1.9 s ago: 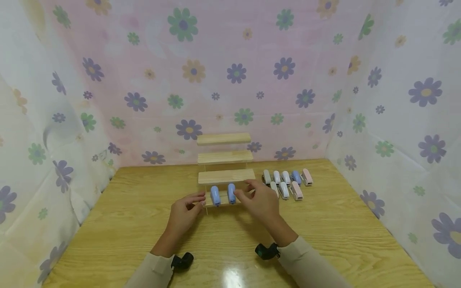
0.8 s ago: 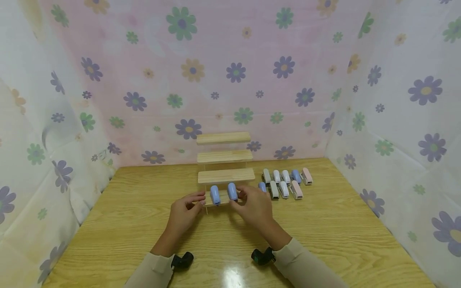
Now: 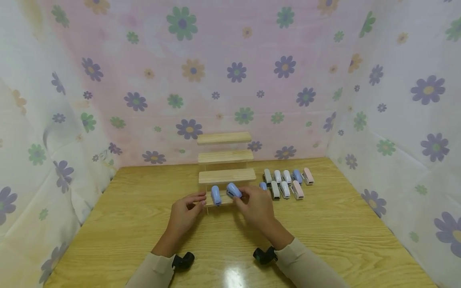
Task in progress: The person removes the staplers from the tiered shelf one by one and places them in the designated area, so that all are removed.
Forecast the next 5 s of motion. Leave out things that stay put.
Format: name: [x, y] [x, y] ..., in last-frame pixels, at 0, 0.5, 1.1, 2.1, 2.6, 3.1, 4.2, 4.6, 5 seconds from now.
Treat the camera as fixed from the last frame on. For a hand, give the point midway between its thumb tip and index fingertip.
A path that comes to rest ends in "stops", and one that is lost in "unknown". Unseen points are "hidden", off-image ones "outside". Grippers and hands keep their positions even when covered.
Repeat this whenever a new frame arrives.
light blue mini stapler: [234, 190] [237, 189] [247, 186] [267, 183] [281, 178] [291, 176] [304, 181] [307, 182] [307, 185]
right hand: [239, 195] [242, 193] [252, 190] [272, 187] [286, 181] [298, 179] [311, 184] [314, 186] [313, 190]

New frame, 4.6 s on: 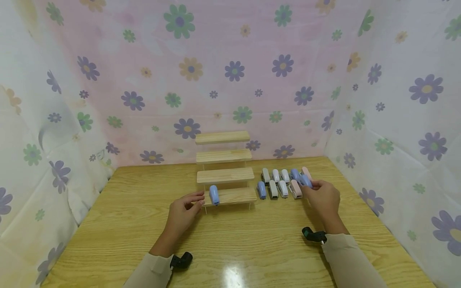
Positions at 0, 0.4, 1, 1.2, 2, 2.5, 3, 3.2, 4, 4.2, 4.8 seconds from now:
right hand: [312, 185] [312, 189] [311, 191] [311, 192] [311, 194] [311, 194] [314, 186] [311, 179] [276, 173] [268, 174] [241, 181]

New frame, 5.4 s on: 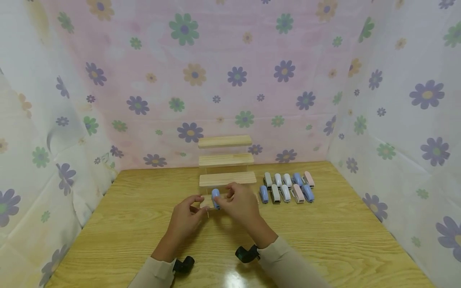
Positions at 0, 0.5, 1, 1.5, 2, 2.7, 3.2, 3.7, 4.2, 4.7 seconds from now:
light blue mini stapler: [216, 198] [216, 197] [217, 197] [217, 197] [225, 195] [248, 189] [269, 184] [302, 182] [321, 185] [320, 191]
right hand: [223, 194] [219, 197] [220, 199] [220, 199] [227, 196] [251, 190] [274, 185] [306, 183] [327, 186] [326, 191]

